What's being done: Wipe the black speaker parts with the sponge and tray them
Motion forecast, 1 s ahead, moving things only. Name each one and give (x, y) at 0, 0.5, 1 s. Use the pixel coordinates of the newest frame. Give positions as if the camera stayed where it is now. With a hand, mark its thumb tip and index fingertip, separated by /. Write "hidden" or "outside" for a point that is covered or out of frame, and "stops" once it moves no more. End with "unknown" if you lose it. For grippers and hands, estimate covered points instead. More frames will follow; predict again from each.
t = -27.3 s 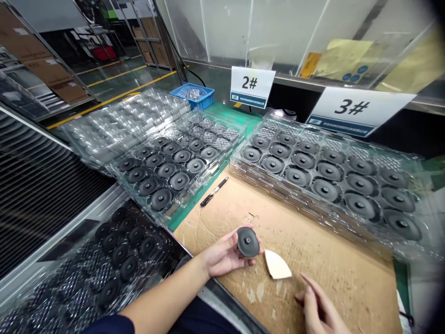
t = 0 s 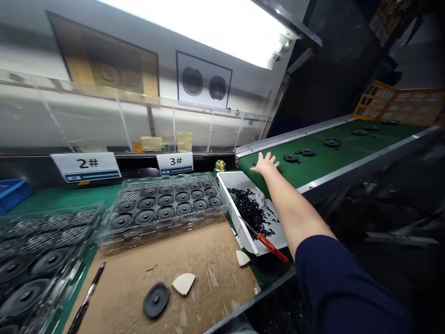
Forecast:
black oval speaker part: hidden (204, 274) outside
right hand: (252, 160)/(258, 153) (209, 293)/(183, 253) outside/(213, 292)

